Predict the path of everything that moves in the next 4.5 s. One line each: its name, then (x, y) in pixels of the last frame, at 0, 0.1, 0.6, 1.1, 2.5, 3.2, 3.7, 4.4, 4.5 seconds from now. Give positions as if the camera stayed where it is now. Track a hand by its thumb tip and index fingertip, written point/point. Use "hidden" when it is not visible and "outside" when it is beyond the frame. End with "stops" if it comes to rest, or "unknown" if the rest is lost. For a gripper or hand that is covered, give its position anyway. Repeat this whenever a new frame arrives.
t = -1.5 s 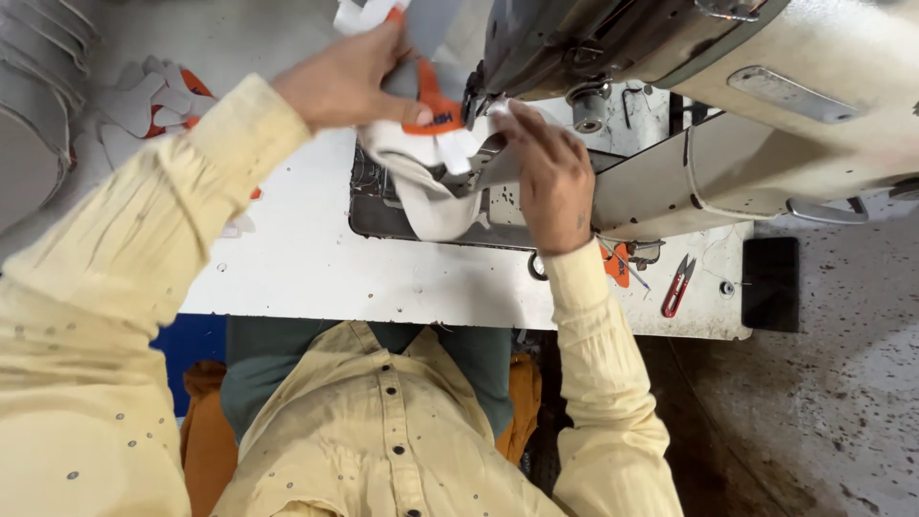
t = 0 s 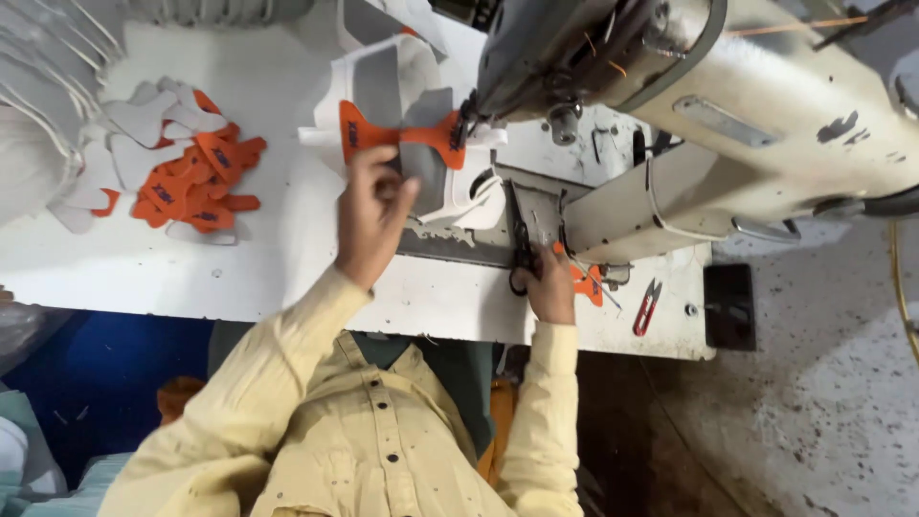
black scissors: (520, 244) (521, 251) (416, 284) (399, 220) (412, 227) stops
grey and white shoe upper: (368, 109) (368, 109) (375, 110) (347, 124) (398, 42) stops
grey and white shoe upper: (451, 158) (451, 158) (451, 158) (451, 158) (434, 143) (434, 145) (449, 159) (440, 162) (447, 162)
left hand: (410, 179)/(386, 154) (368, 182)/(332, 160) (343, 138)/(330, 127) (321, 148)/(309, 146) (444, 120)/(436, 101) (400, 118)/(398, 109) (407, 175)/(414, 160) (431, 205)/(434, 172) (442, 213)/(444, 177)
right hand: (520, 270)/(534, 245) (524, 281)/(533, 251) (413, 327)/(414, 307) (382, 236)/(389, 236) (473, 203)/(462, 160) (485, 193)/(475, 149) (474, 200)/(486, 153) (497, 163)/(479, 148) (498, 158)/(481, 145)

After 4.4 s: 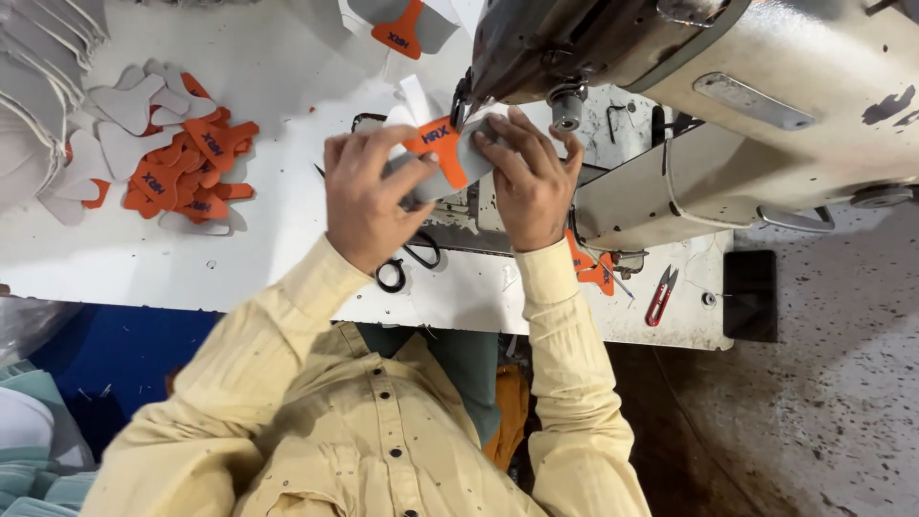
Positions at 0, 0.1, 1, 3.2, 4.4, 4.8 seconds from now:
grey and white shoe upper: (438, 155) (447, 155) (454, 129) (421, 122) stops
grey and white shoe upper: hidden hidden hidden (78, 267) (400, 216) (397, 218)
left hand: (429, 202)/(430, 169) (441, 210)/(441, 173) (417, 156)/(427, 136) (16, 315)/outside (419, 248)/(406, 199) (436, 260)/(425, 193)
right hand: (499, 155)/(479, 140) (501, 150)/(482, 137) (502, 158)/(491, 137) (380, 238)/(358, 212) (456, 256)/(451, 235) (444, 260)/(444, 232)

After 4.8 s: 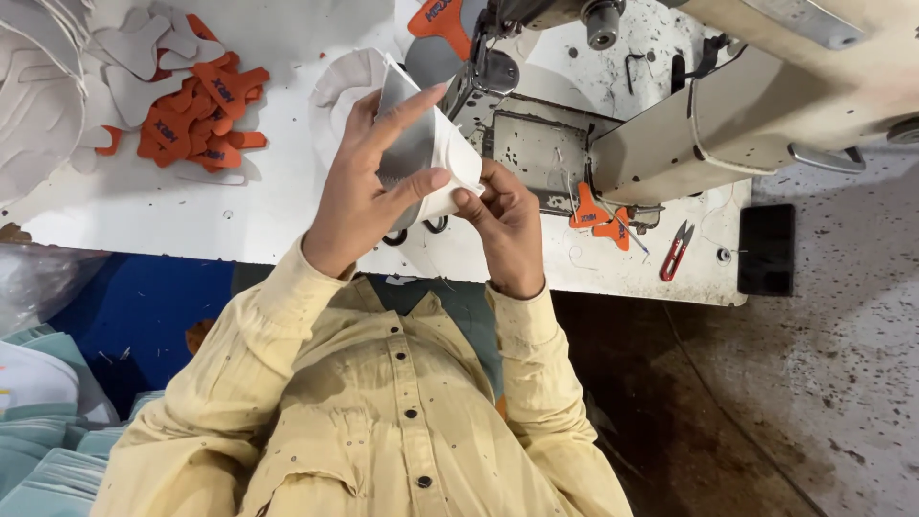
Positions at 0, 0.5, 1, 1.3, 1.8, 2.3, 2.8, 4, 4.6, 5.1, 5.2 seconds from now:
grey and white shoe upper: (408, 141) (409, 137) (406, 136) (403, 137) (403, 137) (392, 143) (405, 141) (412, 116) stops
orange HRX patch: hidden hidden hidden hidden hidden hidden (235, 130) (420, 159) stops
left hand: (452, 180)/(439, 108) (423, 196)/(407, 189) (417, 187)/(403, 191) (419, 188)/(396, 193) (420, 184)/(387, 188) (255, 89)/(227, 67) (226, 132)/(216, 119) (419, 162)/(410, 146) (424, 163)/(418, 149) stops
right hand: (457, 191)/(457, 163) (455, 194)/(455, 164) (467, 183)/(454, 160) (464, 191)/(455, 157) (460, 188)/(446, 167) (454, 185)/(461, 171) (461, 175)/(467, 157) (455, 168)/(461, 145) stops

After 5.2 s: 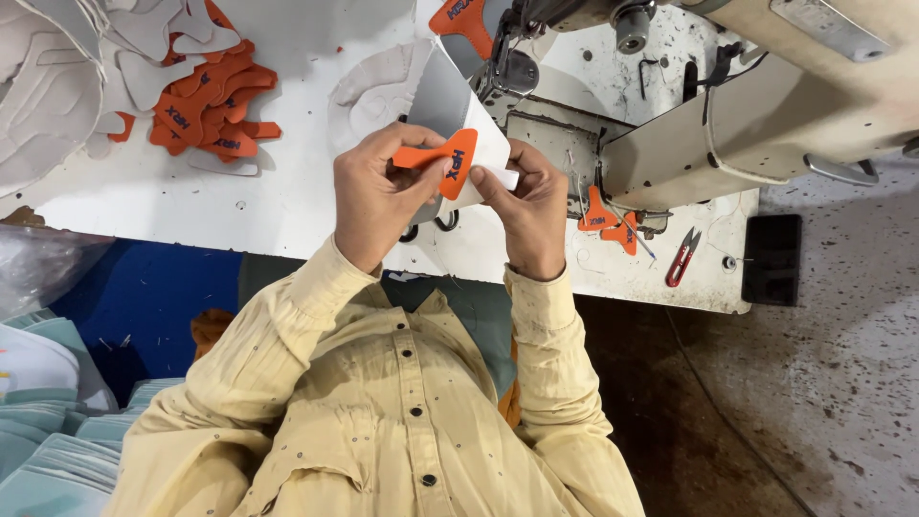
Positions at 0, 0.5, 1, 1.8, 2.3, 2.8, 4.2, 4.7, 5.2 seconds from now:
grey and white shoe upper: (435, 112) (430, 131) (412, 141) (444, 191) (498, 226) (481, 107) (495, 70) (504, 37) (476, 62)
orange HRX patch: (447, 159) (450, 173) (439, 179) (442, 224) (495, 217) (484, 96) (491, 40) outside (481, 17)
left hand: (446, 162)/(439, 148) (436, 184)/(404, 140) (434, 207)/(427, 156) (442, 223)/(436, 168) (489, 231)/(492, 174) (473, 113)/(466, 40) (483, 46)/outside unknown
right hand: (474, 172)/(480, 147) (470, 176)/(482, 154) (464, 183)/(476, 164) (500, 224)/(523, 166) (551, 258)/(500, 197) (552, 147)/(498, 82) (527, 146)/(513, 66) (492, 120)/(508, 41) (558, 97)/(533, 44)

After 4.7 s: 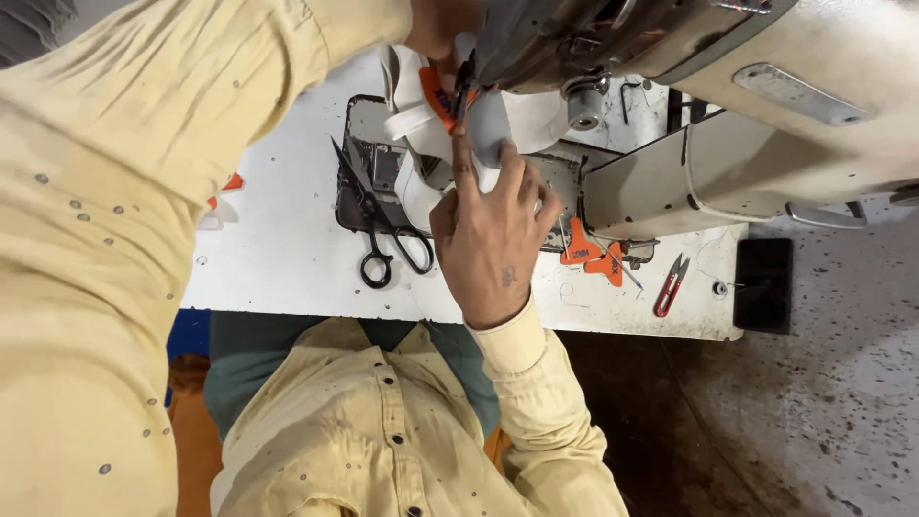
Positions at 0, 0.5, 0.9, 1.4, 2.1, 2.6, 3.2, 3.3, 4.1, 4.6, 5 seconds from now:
black scissors: (370, 211) (370, 211) (370, 211) (370, 211) (370, 211) (370, 211) (353, 280) (358, 267) (379, 245) (366, 242) (366, 242)
grey and white shoe upper: (414, 102) (414, 102) (414, 102) (414, 102) (414, 102) (414, 102) (414, 102) (414, 102) (299, 73) (386, 19) (386, 19)
grey and white shoe upper: (459, 126) (440, 138) (429, 147) (422, 145) (435, 155) (436, 153) (431, 159) (431, 159) (431, 159) (427, 152) (430, 148)
orange HRX patch: (442, 98) (440, 100) (429, 108) (425, 106) (426, 138) (423, 129) (421, 135) (421, 135) (421, 135) (420, 130) (421, 121)
right hand: (456, 197)/(464, 128) (522, 169)/(493, 125) (530, 171)/(488, 128) (524, 164)/(485, 118) (482, 72)/(476, 43) (531, 97)/(543, 75) (380, 287)/(388, 244) (390, 299)/(392, 263) (370, 266)/(385, 249) (440, 231)/(451, 195) (439, 226)/(443, 190)

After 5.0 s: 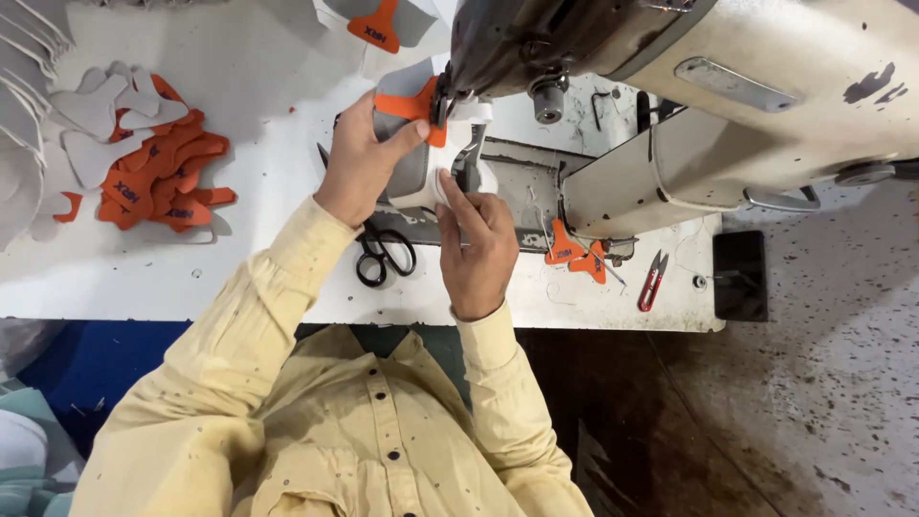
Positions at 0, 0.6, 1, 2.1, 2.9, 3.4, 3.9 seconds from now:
grey and white shoe upper: (428, 135) (427, 129) (429, 132) (422, 149) (443, 111) (448, 92) (456, 94)
orange HRX patch: (419, 109) (410, 85) (411, 88) (429, 140) (427, 94) (427, 78) (449, 93)
left hand: (430, 124)/(424, 94) (423, 102)/(405, 80) (369, 110)/(359, 75) (437, 199)/(434, 155) (401, 137)/(404, 116) (400, 135)/(401, 114) outside
right hand: (440, 208)/(443, 171) (475, 172)/(468, 133) (475, 169)/(471, 130) (488, 119)/(467, 111) (506, 179)/(496, 159) (703, 218)/(774, 196) (488, 292)/(476, 284)

